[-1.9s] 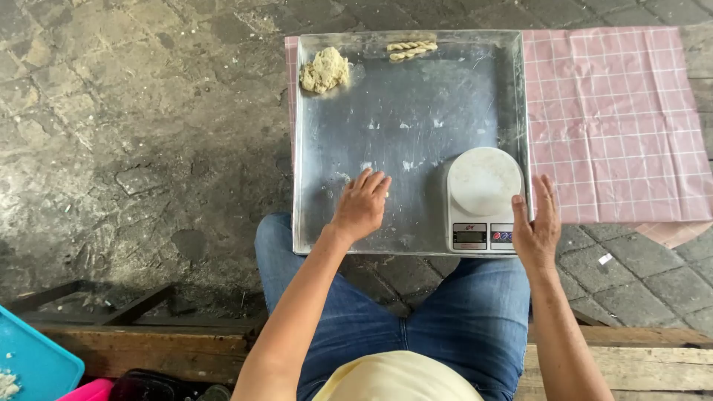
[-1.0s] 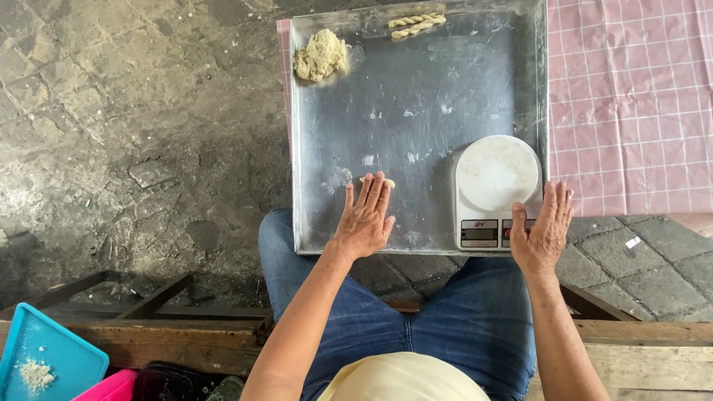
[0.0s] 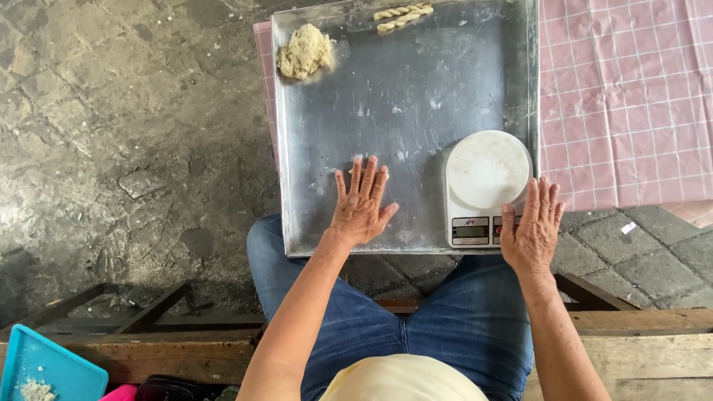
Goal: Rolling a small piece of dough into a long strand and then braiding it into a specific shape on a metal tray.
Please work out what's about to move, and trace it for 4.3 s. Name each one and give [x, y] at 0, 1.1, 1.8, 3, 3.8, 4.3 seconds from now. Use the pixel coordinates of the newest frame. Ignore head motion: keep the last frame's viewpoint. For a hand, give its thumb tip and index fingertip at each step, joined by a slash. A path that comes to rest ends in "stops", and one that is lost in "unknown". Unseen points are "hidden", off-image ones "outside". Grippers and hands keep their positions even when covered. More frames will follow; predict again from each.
small pale dough strand: hidden hidden hidden [366, 185] [370, 168] [377, 153]
left hand: [395, 206]/[385, 167] [405, 172]/[399, 136] [420, 99]/[405, 63] [380, 226]/[373, 200] [387, 204]/[387, 171] [401, 188]/[394, 151]

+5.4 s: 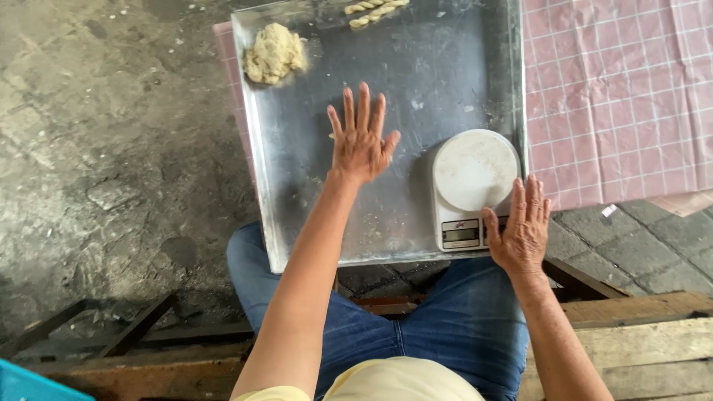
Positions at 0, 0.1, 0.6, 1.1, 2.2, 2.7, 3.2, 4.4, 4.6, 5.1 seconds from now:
small pale dough strand: [356, 138] [358, 156] [341, 214] [341, 209] hidden hidden [340, 208] [342, 195] [341, 193] [348, 178]
left hand: [397, 134]/[381, 97] [392, 162]/[377, 124] [346, 259]/[336, 226] [341, 248]/[347, 215] [350, 219]/[344, 183] [350, 245]/[348, 211] [345, 232]/[336, 196] [356, 211]/[348, 178] [358, 229]/[357, 202] [375, 214]/[370, 176]
right hand: [484, 211]/[519, 179] [483, 211]/[518, 177] [441, 234]/[460, 202] [340, 266]/[350, 225] [356, 231]/[354, 189] [358, 252]/[354, 216] [367, 255]/[364, 239] stops

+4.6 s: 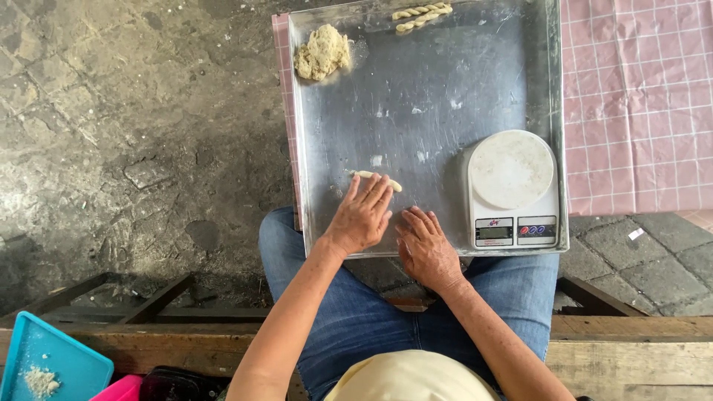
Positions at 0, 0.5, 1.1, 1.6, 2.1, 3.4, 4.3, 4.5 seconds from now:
small pale dough strand: [378, 178] [385, 165] [387, 160] [390, 149] [393, 147] [399, 104] [392, 164] [389, 174]
left hand: [390, 215]/[392, 188] [408, 202]/[406, 165] [404, 199]/[405, 168] [429, 183]/[425, 145] [410, 182]/[409, 153] [450, 92]/[439, 54] [412, 214]/[405, 178] [396, 216]/[387, 187]

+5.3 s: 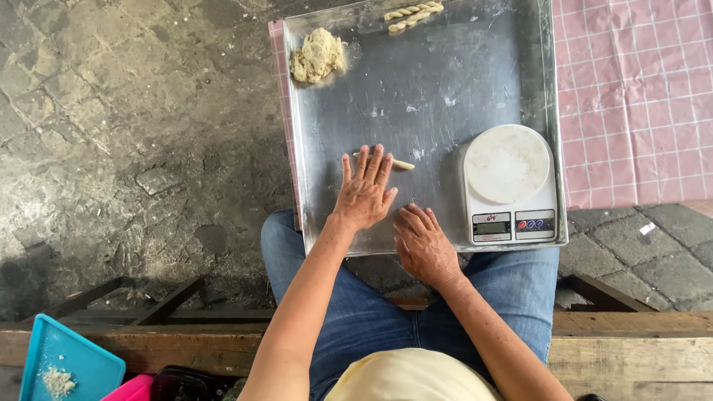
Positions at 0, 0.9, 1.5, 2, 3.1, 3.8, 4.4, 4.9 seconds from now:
small pale dough strand: [384, 159] [391, 135] [394, 116] [378, 176] [382, 167] [394, 146] [406, 114] [400, 135]
left hand: [395, 192]/[390, 157] [411, 140]/[403, 102] [411, 109]/[402, 71] [386, 215]/[382, 180] [403, 204]/[412, 174] [440, 159]/[441, 127] [471, 91]/[469, 53] [451, 139]/[456, 105]

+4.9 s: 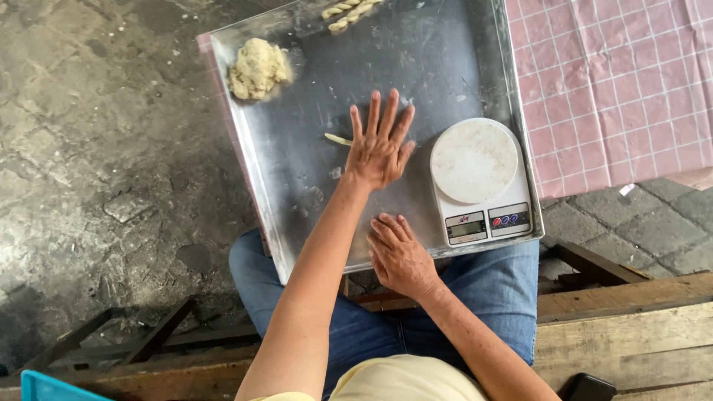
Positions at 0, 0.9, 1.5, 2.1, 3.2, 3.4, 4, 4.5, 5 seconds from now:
small pale dough strand: [358, 146] [345, 204] [350, 192] [355, 173] [362, 132] [354, 159] [343, 194] [346, 192] [348, 187]
left hand: [412, 143]/[412, 107] [354, 240]/[354, 214] [365, 228]/[363, 196] [383, 197]/[380, 162] [401, 125]/[393, 86] [385, 178]/[382, 142] [350, 240]/[362, 220] [361, 228]/[374, 209] [365, 230]/[382, 198]

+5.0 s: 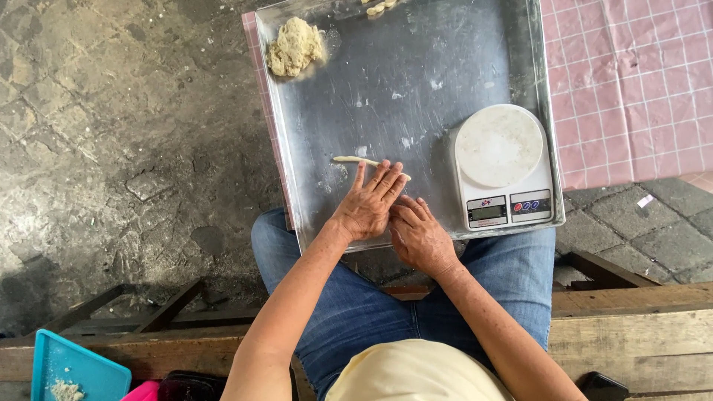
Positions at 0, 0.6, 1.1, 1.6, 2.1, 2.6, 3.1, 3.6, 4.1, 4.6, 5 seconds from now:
small pale dough strand: [373, 164] [376, 154] [381, 146] [388, 130] [397, 107] [393, 125] [382, 163] [381, 164] [384, 157] [386, 149] [385, 142]
left hand: [386, 207]/[406, 176] [407, 195]/[419, 161] [423, 175]/[437, 143] [442, 141]/[452, 111] [464, 84]/[469, 44] [450, 126]/[459, 90] [395, 179]/[399, 145] [368, 190]/[368, 162] [370, 180]/[373, 149] [378, 166]/[384, 135] [387, 155]/[389, 121]
right hand: [391, 231]/[389, 221] [395, 230]/[400, 230] [398, 230]/[404, 233] [397, 233]/[403, 232] [399, 225]/[403, 224] [400, 230]/[403, 227] [395, 234]/[401, 231] stops

